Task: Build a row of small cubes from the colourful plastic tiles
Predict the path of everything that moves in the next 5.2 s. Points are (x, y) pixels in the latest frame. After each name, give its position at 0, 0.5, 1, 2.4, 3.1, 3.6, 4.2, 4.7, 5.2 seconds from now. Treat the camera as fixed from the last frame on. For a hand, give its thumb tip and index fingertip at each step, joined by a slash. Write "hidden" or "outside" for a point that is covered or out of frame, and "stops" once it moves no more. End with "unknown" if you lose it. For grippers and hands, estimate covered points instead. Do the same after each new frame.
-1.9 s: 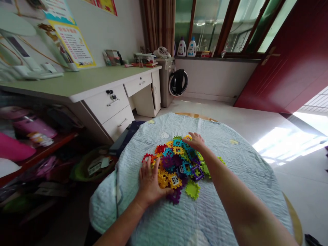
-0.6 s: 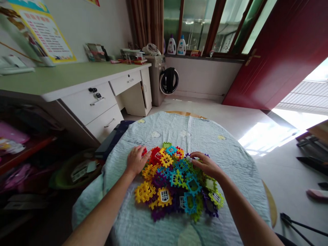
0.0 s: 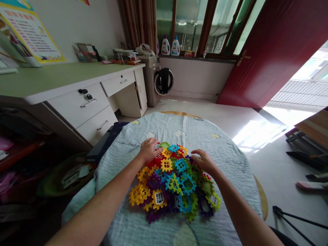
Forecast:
pile of colourful plastic tiles: (174, 181) (175, 188) stops
light blue window tile: (174, 149) (174, 149) (174, 149) (181, 162) (181, 165) (162, 160) stops
green tile stack: hidden hidden hidden hidden hidden hidden hidden (214, 184) (218, 164)
left hand: (162, 149)/(160, 144) (170, 152)/(173, 147) (144, 156)/(145, 150) (139, 152)/(140, 153) stops
right hand: (192, 156)/(189, 154) (184, 164)/(181, 162) (194, 178)/(188, 171) (186, 164)/(179, 161) (186, 170)/(181, 165) (210, 164)/(207, 160) (205, 174)/(206, 172) (220, 187)/(218, 186) (223, 168)/(220, 166)

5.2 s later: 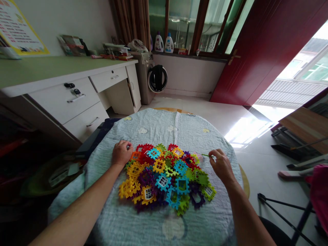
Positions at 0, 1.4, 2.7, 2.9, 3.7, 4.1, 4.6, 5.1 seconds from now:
green tile stack: (207, 156) (207, 162) (206, 159) (207, 152) (208, 144) stops
red plastic tile: hidden hidden hidden hidden hidden hidden (191, 158) (196, 153)
right hand: (211, 159)/(208, 157) (209, 167)/(208, 160) (205, 164)/(204, 157) (206, 157)/(205, 149) (211, 149)/(206, 140) (203, 156)/(200, 146) (192, 163)/(189, 155) (198, 154)/(197, 155)

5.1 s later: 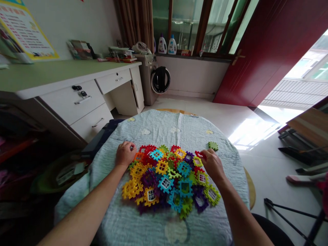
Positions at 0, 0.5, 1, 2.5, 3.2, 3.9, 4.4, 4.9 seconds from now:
lime green window tile stack: hidden hidden hidden (198, 161) (202, 156) (201, 159) (209, 155) (211, 167)
red plastic tile: (199, 155) (205, 163) (199, 162) (193, 162) (193, 162) hidden hidden hidden
right hand: (201, 156)/(200, 157) (207, 168)/(202, 162) (199, 168)/(197, 158) (204, 165)/(198, 158) (205, 158)/(202, 156) (204, 156)/(204, 155) (206, 159)/(206, 150) (209, 172)/(207, 165)

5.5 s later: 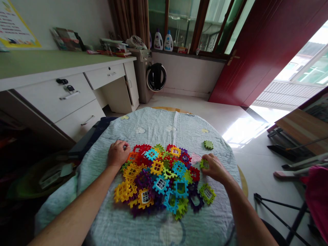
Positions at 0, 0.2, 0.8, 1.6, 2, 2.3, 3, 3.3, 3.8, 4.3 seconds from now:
lime green window tile stack: (204, 165) (202, 150) (196, 143) stops
right hand: (204, 168)/(202, 161) (201, 154)/(199, 147) (199, 145)/(195, 135) (197, 147)/(193, 140) (211, 149)/(206, 139) (210, 150)/(204, 142) (197, 148)/(193, 140) (194, 147)/(193, 137) (183, 160)/(180, 157) (174, 167)/(171, 160)

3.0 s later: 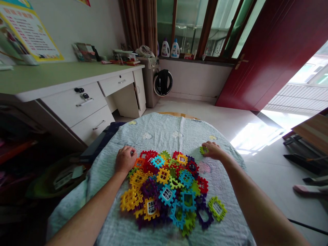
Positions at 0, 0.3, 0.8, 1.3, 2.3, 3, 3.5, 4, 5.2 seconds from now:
purple frame tile stack: hidden hidden hidden hidden (196, 162) (198, 167) (204, 167) stops
right hand: (205, 155)/(201, 147) (202, 155)/(200, 144) (190, 169)/(187, 165) (181, 176)/(178, 168) (206, 162)/(206, 166) (204, 166)/(203, 158) (202, 166)/(206, 166) (184, 170)/(177, 163) (204, 161)/(206, 152)

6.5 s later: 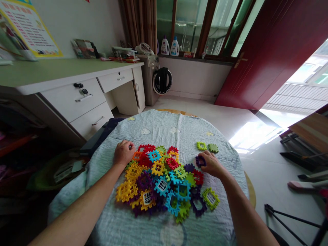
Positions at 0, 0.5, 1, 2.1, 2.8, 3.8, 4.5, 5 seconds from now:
purple frame tile stack: (200, 161) (201, 162) (195, 145) (190, 144) stops
right hand: (204, 167)/(198, 158) (203, 168)/(199, 160) (196, 150)/(193, 143) (197, 144)/(195, 135) (202, 150)/(198, 142) (191, 148)/(188, 138) (190, 148)/(187, 142) (190, 148)/(187, 142)

